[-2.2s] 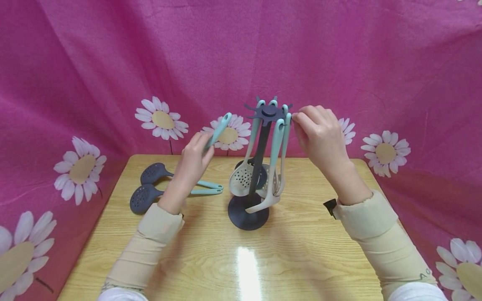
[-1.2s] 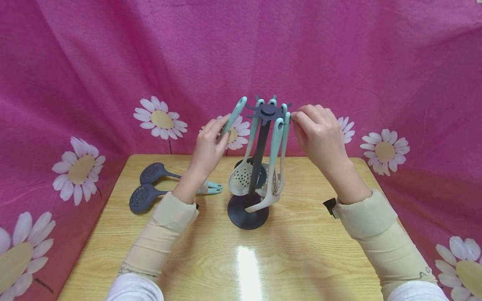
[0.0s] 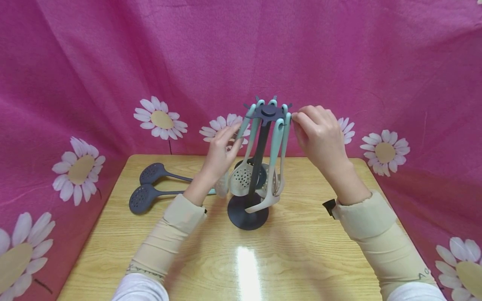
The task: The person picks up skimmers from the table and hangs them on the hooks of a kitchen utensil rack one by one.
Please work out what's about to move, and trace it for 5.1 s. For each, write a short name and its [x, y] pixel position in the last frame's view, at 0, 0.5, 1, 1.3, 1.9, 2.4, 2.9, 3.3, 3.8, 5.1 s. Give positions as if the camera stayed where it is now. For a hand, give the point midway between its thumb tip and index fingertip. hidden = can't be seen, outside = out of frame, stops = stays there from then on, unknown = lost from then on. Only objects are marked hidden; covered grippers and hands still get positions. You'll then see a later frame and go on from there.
dark gray skimmer with mint handle: [176, 192] [176, 192] [176, 192] [176, 192] [176, 192] [176, 192] [176, 192] [179, 190] [180, 191] [187, 171]
left hand: [245, 132] [247, 133] [247, 136] [243, 140] [215, 165] [206, 182] [206, 189] [206, 190] [205, 189] [205, 166]

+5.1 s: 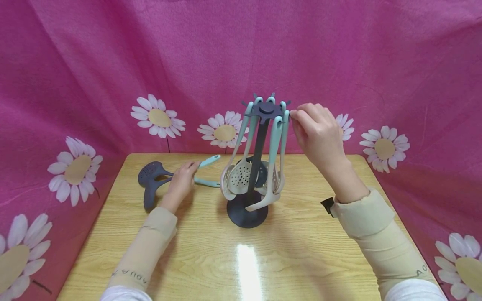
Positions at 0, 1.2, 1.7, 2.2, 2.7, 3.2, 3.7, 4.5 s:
dark gray skimmer with mint handle: [179, 175] [201, 148] [213, 148] [220, 149] [228, 149] [234, 151] stops
left hand: [204, 165] [214, 137] [224, 138] [230, 139] [235, 139] [242, 141] [244, 142] [245, 144]

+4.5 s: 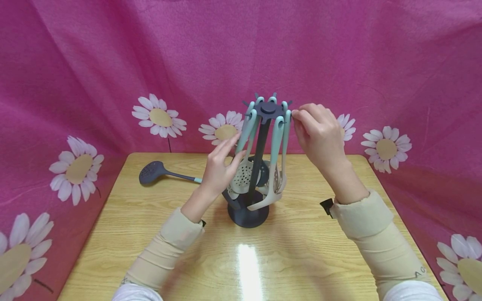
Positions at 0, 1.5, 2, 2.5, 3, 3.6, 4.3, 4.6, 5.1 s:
dark gray skimmer with mint handle: [180, 176] [180, 176] [180, 176] [180, 176] [181, 176] [183, 179] [179, 170] [180, 163] [188, 151]
left hand: [247, 144] [217, 169] [212, 176] [213, 180] [212, 181] [213, 180] [207, 167] [202, 155] [206, 139]

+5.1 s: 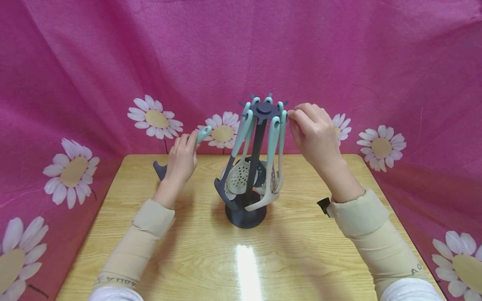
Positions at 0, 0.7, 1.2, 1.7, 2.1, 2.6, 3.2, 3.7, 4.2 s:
dark gray skimmer with mint handle: [183, 152] [199, 158] [217, 162] [238, 165] [243, 163] [249, 161] [252, 161] stops
left hand: [203, 140] [215, 140] [233, 144] [251, 150] [255, 148] [258, 147] stops

